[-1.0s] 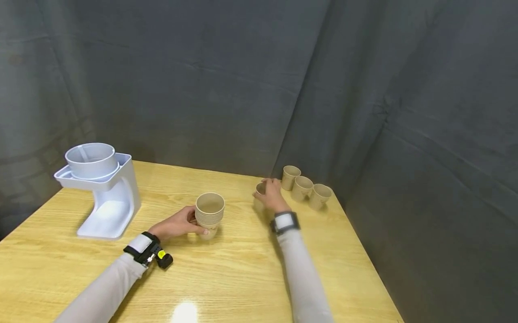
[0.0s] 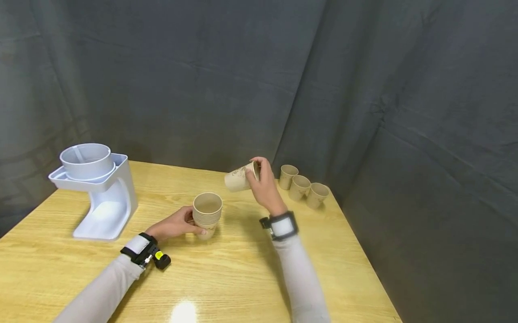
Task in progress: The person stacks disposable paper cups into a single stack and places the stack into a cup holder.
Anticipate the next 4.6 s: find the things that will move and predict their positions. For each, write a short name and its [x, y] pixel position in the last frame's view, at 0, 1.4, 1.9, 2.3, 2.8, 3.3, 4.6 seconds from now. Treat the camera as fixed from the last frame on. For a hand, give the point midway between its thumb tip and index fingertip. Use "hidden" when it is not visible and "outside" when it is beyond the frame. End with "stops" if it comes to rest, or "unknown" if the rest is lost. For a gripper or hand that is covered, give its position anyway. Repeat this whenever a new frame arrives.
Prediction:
brown paper cup: [240, 178] [210, 197] [205, 201] [203, 205] [205, 205] [208, 202] [208, 202]
right hand: [251, 166] [201, 191] [195, 198] [193, 204] [194, 205] [233, 183] [315, 187]

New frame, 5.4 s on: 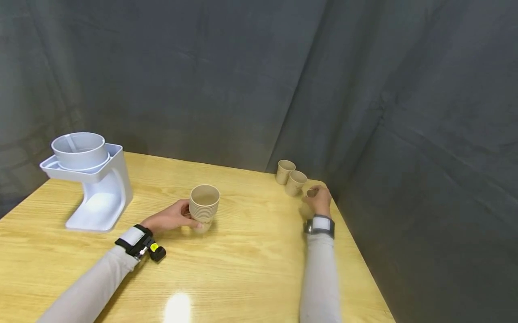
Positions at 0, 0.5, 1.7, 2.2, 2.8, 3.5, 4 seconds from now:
brown paper cup: [311, 197] [296, 190] [225, 185] [209, 190] [204, 192] [204, 191] [199, 197]
right hand: [312, 195] [299, 183] [238, 169] [210, 179] [194, 185] [194, 186] [190, 195]

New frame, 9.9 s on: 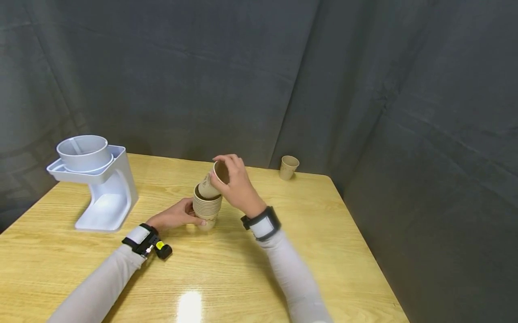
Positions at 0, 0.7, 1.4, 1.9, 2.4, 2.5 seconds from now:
brown paper cup: [214, 180] [209, 183] [202, 193] [204, 191] stops
right hand: [212, 167] [203, 173] [193, 190] [193, 191] [200, 178] [206, 173]

